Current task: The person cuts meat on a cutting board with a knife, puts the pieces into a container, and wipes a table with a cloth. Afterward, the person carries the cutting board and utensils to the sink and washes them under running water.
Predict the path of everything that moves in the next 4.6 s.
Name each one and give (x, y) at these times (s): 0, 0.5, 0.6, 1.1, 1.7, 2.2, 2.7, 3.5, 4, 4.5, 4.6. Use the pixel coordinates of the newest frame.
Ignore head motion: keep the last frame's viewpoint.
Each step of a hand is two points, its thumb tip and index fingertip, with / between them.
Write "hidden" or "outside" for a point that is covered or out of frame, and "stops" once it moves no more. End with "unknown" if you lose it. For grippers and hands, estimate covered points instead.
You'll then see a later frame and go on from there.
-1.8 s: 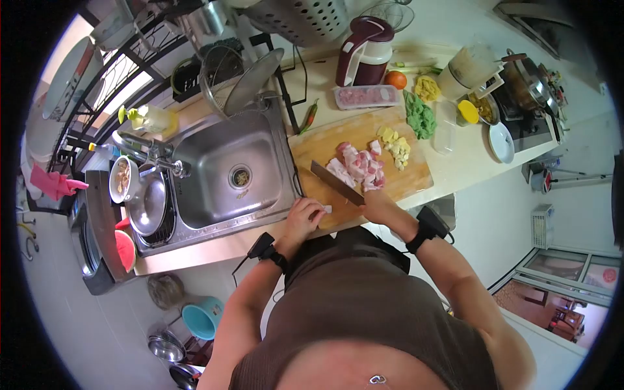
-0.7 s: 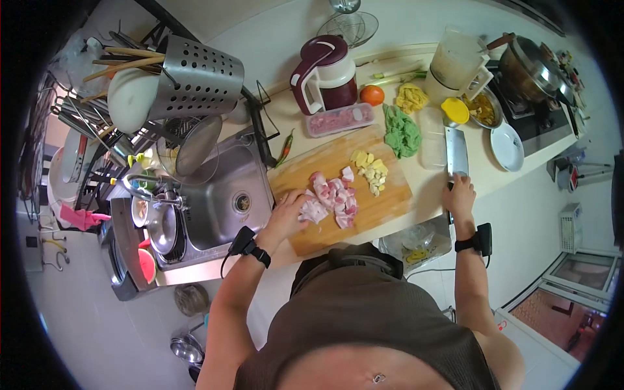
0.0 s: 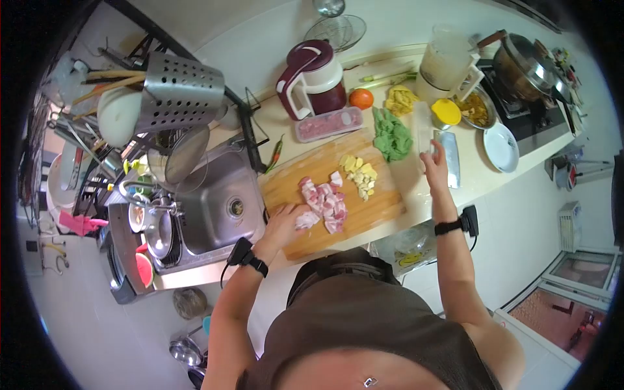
clear divided plastic container: (423, 135) (360, 195) (343, 211) (295, 237) (291, 234) (268, 240) stops
handful of white pork fat pieces: (307, 219) (302, 222) (292, 220) (258, 224) (261, 224) (256, 228) (248, 228) stops
bunch of pink pork chunks: (326, 202) (326, 202) (326, 202) (326, 202) (326, 202) (326, 202) (312, 199) (286, 209) stops
left hand: (304, 229)/(308, 209) (301, 229)/(304, 214) (293, 227)/(293, 214) (269, 226)/(266, 216) (268, 224)/(271, 215) (268, 221)/(270, 211) (270, 223)/(271, 214) (265, 228)/(259, 216) (306, 246)/(304, 241) (277, 235)/(277, 231) (275, 236)/(275, 232)
right hand: (422, 153)/(434, 139) (393, 214)/(370, 200) (379, 225)/(357, 214) (325, 224)/(309, 235) (320, 237)/(331, 231) (317, 226)/(325, 209) (316, 209)/(303, 196) (309, 249)/(301, 237) (327, 218)/(316, 195) (332, 213)/(329, 201) (330, 215)/(328, 203)

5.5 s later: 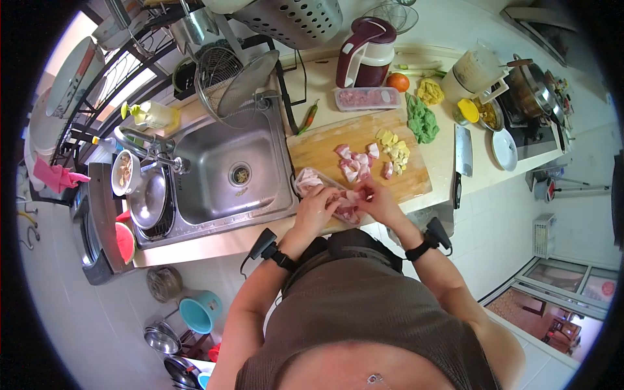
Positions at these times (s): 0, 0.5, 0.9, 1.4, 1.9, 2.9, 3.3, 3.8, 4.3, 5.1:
handful of white pork fat pieces: (308, 179) (308, 179) (308, 179) (308, 179) (310, 177) (308, 176) (278, 170) (279, 198) (305, 202) (283, 217)
left hand: (340, 208)/(336, 195) (341, 209)/(342, 195) (320, 189)/(320, 182) (324, 190)/(325, 184) (318, 193)/(317, 180) (305, 185)/(304, 174) (276, 170)/(276, 164) (271, 195)/(278, 189) (302, 186)/(309, 181) (278, 202)/(286, 197)
right hand: (358, 202)/(356, 190) (360, 210)/(360, 201) (354, 201)/(341, 190) (349, 199)/(342, 189) (346, 195)/(344, 185) (338, 194)/(335, 184) (312, 186)/(311, 179) (310, 182)/(313, 175) (350, 177)/(351, 159) (354, 170)/(347, 153)

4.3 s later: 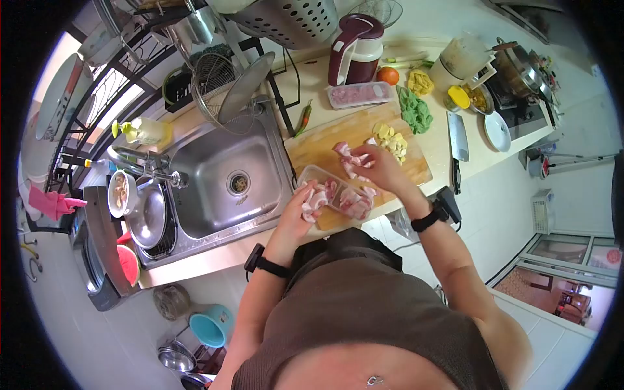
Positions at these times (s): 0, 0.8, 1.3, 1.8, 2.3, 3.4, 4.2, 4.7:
handful of white pork fat pieces: (314, 203) (294, 219) (300, 214) (303, 211) (305, 219) (304, 221) (294, 221) (293, 220)
bunch of pink pork chunks: (354, 160) (359, 164) (316, 180) stops
left hand: (306, 187)/(312, 182) (284, 206)/(291, 200) (293, 198)/(299, 194) (297, 195)/(304, 190) (296, 205)/(301, 200) (294, 207)/(299, 201) stops
right hand: (354, 173)/(353, 155) (354, 167)/(346, 150) (312, 181)/(307, 170) (350, 167)/(352, 156) (368, 185)/(365, 170) (334, 188)/(324, 173) (318, 190)/(309, 179) (308, 183)/(302, 172)

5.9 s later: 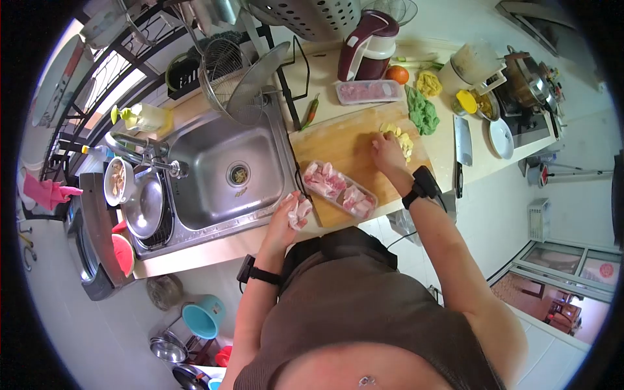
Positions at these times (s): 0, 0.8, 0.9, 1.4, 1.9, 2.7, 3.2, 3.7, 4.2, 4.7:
handful of white pork fat pieces: (299, 213) (308, 204) (314, 202) (345, 196) hidden hidden hidden hidden (349, 200) (349, 200)
left hand: (293, 199)/(298, 193) (289, 190)/(310, 187) (297, 189)/(317, 184) (345, 204)/(344, 177) (347, 207)/(347, 199) (322, 179)/(325, 172) (322, 184)/(327, 170) (325, 184)/(326, 178) (340, 188)/(339, 183) (342, 203)/(339, 200)
right hand: (375, 151)/(375, 139) (361, 208)/(357, 200) (357, 207)/(354, 195) (358, 205)/(356, 186) (361, 202)/(360, 193) (344, 196)/(346, 188) (339, 189)/(338, 183) (341, 203)/(342, 199) (362, 204)/(360, 200) (372, 211)/(371, 208)

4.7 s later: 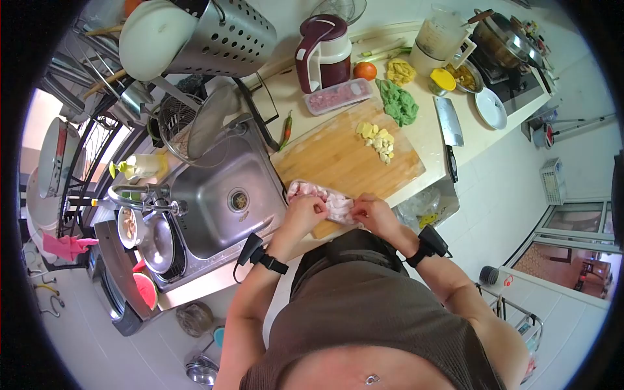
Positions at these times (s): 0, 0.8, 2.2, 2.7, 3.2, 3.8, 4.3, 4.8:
clear divided plastic container: (325, 202) (331, 203) (329, 192) (337, 153) stops
green cloth: (397, 102) (397, 102) (397, 102) (397, 102) (406, 103) (359, 203) (237, 212) (210, 216)
handful of white pork fat pieces: (339, 209) (340, 210) (347, 198) (354, 157) stops
bunch of pink pork chunks: (309, 193) (317, 193) (312, 187) (319, 149) stops
left hand: (327, 213)/(323, 211) (327, 202)/(324, 200) (295, 180)/(294, 181) (287, 180)/(286, 177) (230, 279)/(230, 275) (180, 242)/(183, 237) (173, 238)/(171, 232) (157, 216)/(146, 209)
right hand: (358, 216)/(356, 213) (356, 212)/(355, 206) (417, 244)/(418, 241) (414, 143)/(419, 123) (420, 108)/(419, 111) (356, 186)/(363, 180) (230, 208)/(230, 205) (202, 203)/(200, 206)

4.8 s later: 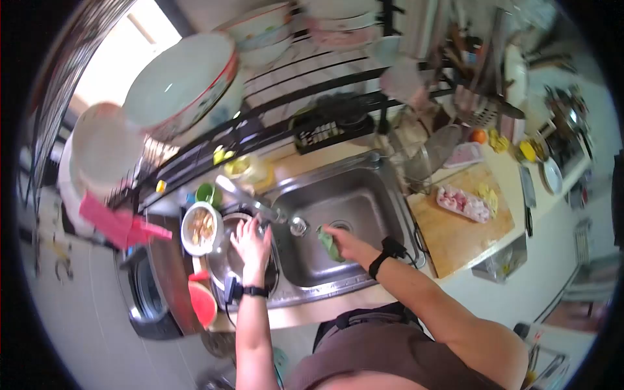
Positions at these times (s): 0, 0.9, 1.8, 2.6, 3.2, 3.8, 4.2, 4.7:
green cloth: (331, 244) (321, 233) (312, 250) (314, 238) hidden hidden (319, 245) hidden
left hand: (265, 229)/(252, 217) (316, 224)/(317, 226) (317, 229)/(319, 226) (301, 214)/(310, 211) (312, 227)/(316, 225) (312, 221)/(320, 223) (316, 232)/(324, 230) (330, 247)/(325, 251)
right hand: (325, 228)/(321, 231) (325, 226)/(330, 220) (315, 227)/(312, 232) (312, 231)/(305, 234) (311, 230)/(317, 223) (310, 237)/(304, 224) (308, 225)/(309, 217) (299, 244)/(295, 242)

